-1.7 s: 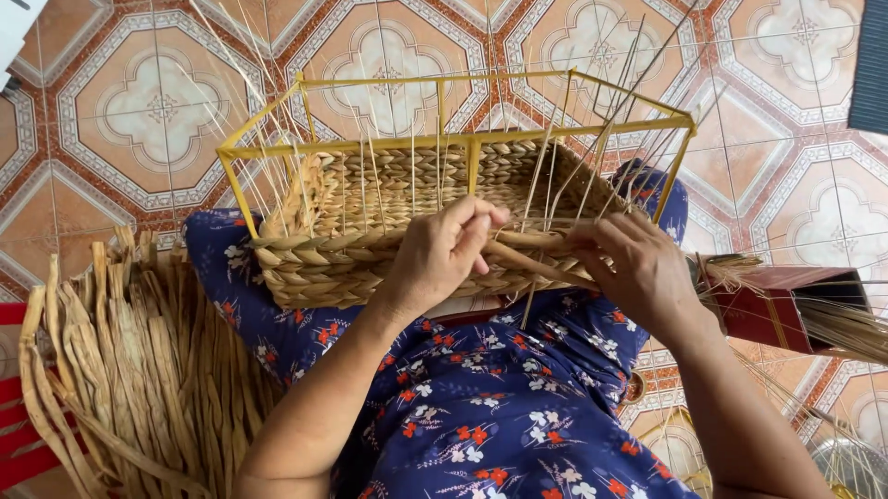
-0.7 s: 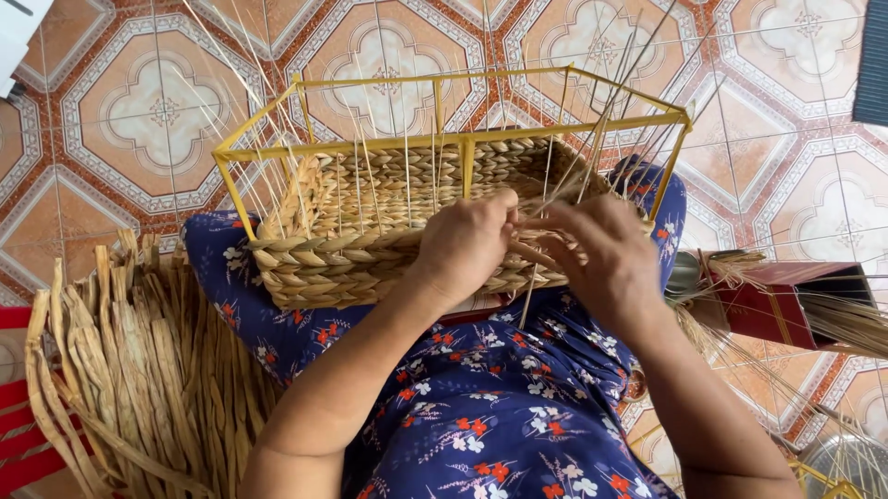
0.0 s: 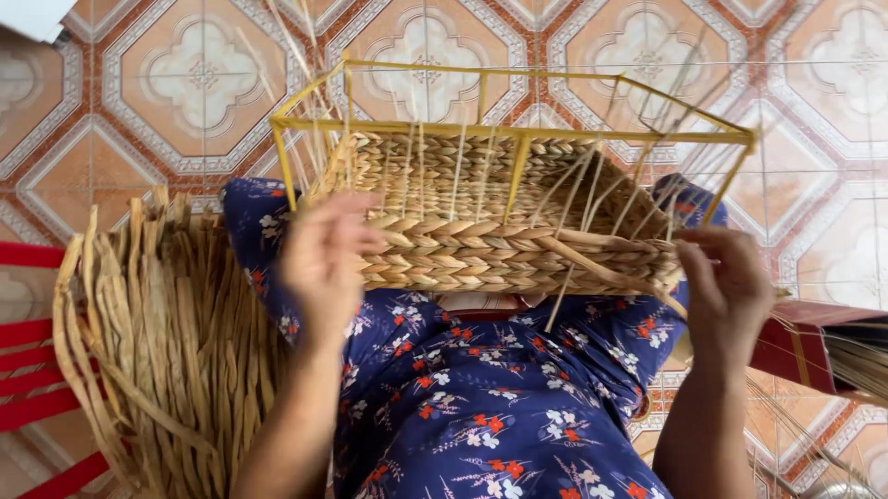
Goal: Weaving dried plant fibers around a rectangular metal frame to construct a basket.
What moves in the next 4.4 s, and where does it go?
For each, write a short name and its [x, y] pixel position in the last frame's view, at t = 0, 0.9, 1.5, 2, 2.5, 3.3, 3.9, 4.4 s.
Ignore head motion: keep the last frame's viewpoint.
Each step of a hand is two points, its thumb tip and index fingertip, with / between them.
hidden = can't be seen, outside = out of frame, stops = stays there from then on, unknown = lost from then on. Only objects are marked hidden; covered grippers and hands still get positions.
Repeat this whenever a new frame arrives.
long dried fiber strand: hidden [209, 269] [683, 282] [739, 270] [706, 274] [741, 312] [703, 277] [619, 322]
short dried fiber strand: [604, 270] [604, 270] [604, 270] [604, 270] [612, 291] [634, 179] [632, 289] [738, 199]
left hand: [346, 212]/[353, 200] [218, 306]/[215, 295] [506, 281]/[511, 264] [562, 236]/[560, 225] [545, 264]/[544, 257] [570, 219]/[563, 219] [561, 231]/[563, 231] [571, 232]/[572, 228]
right hand: [685, 245]/[682, 245] [669, 265]/[659, 256] [839, 264]/[821, 255] [683, 255]/[694, 238] [563, 242]/[568, 215] [635, 240]/[640, 220] [634, 215]/[619, 222] [633, 250]/[630, 216]

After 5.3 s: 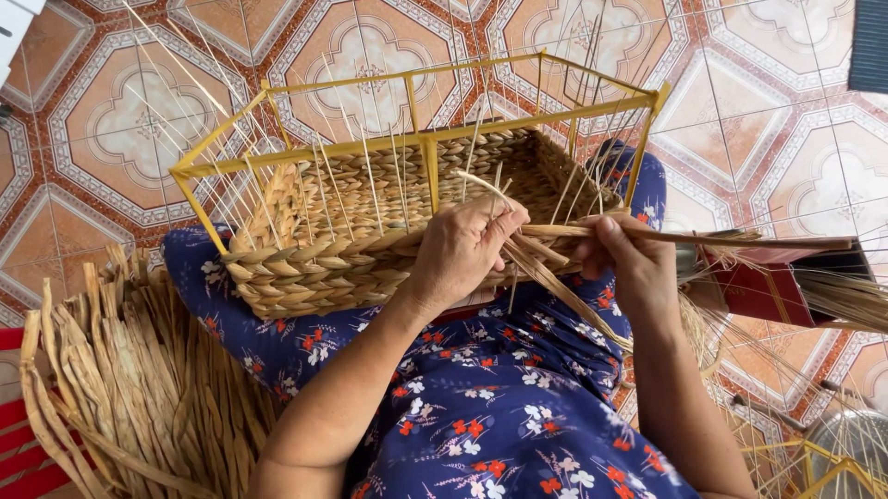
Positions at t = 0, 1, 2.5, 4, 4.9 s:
long dried fiber strand: [576, 305] [603, 224] [652, 246] [625, 275] [686, 129]
short dried fiber strand: [680, 238] [589, 214] [583, 233] [591, 214] [605, 263]
left hand: [519, 216]/[522, 213] [543, 222]/[532, 217] [551, 211]/[543, 206] [528, 200]/[530, 189] [557, 212]/[552, 206]
right hand: [606, 218]/[587, 221] [569, 222]/[569, 205] [604, 256]/[599, 249] [627, 220]/[641, 212] [622, 182]/[610, 184]

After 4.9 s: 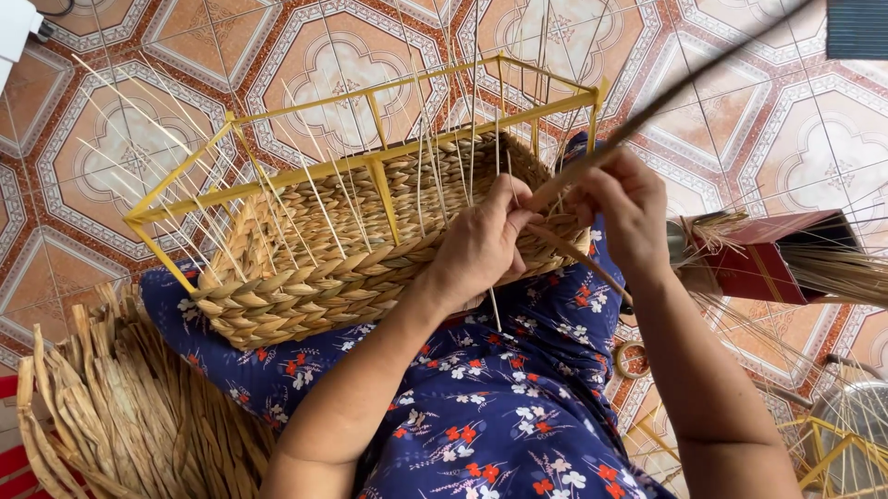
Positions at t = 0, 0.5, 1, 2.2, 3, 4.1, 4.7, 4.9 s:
long dried fiber strand: [645, 118] [635, 225] [629, 216] [593, 262] [610, 269] [619, 275] stops
long dried fiber strand: hidden hidden hidden hidden hidden [47, 438] [408, 341] [727, 175]
short dried fiber strand: [580, 258] [586, 276] [585, 274] [613, 134] [590, 202] [617, 201] [617, 201] [605, 212]
left hand: [528, 212]/[524, 206] [546, 208]/[548, 204] [541, 193]/[534, 193] [545, 199]/[540, 197] [551, 195]/[554, 174] [67, 458]/[72, 452] [488, 318]/[483, 297] [497, 298]/[500, 268]
right hand: [589, 176]/[578, 179] [617, 216]/[619, 193] [621, 217]/[618, 209] [602, 205]/[600, 202] [597, 198]/[597, 194] [682, 206]/[683, 200] [602, 266]/[589, 248] [802, 228]/[778, 232]

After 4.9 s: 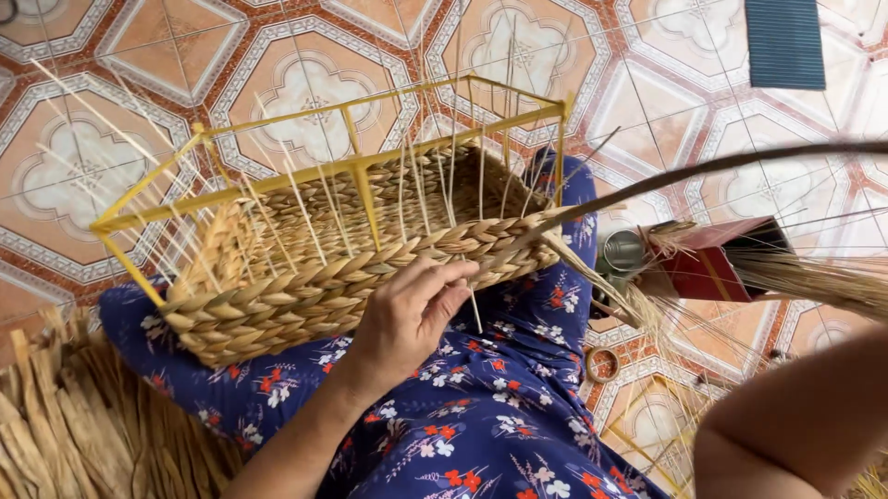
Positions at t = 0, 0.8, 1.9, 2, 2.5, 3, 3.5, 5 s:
long dried fiber strand: [597, 280] [590, 285] [635, 225] [615, 227] [672, 241] [671, 271] [676, 269] hidden
long dried fiber strand: [680, 173] [670, 223] [664, 222] [647, 185] [552, 91] [641, 77] [525, 139] hidden
short dried fiber strand: [574, 214] [532, 258] hidden hidden hidden hidden hidden hidden
left hand: [474, 294]/[476, 266] [540, 224]/[535, 219] [554, 213]/[546, 199] [565, 223]/[555, 215] [547, 199]/[536, 206] [537, 193]/[540, 193] [532, 195]/[529, 191] [562, 179]/[545, 163]
right hand: [747, 221]/[727, 227] [567, 221]/[560, 201] [588, 231]/[594, 229] [587, 198]/[604, 193] [563, 177]/[555, 154] [589, 179]/[584, 169] [610, 160]/[595, 159] [567, 182]/[564, 164]

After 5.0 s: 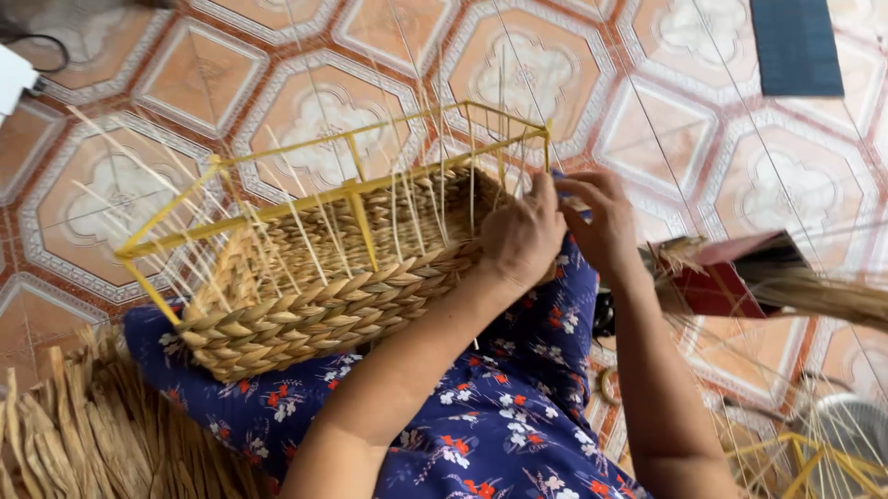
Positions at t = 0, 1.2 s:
woven basket on yellow metal frame: [350, 249] [413, 312]
left hand: [559, 203]/[543, 188] [276, 423]/[251, 392]
right hand: [565, 206]/[561, 189] [554, 329]/[574, 270]

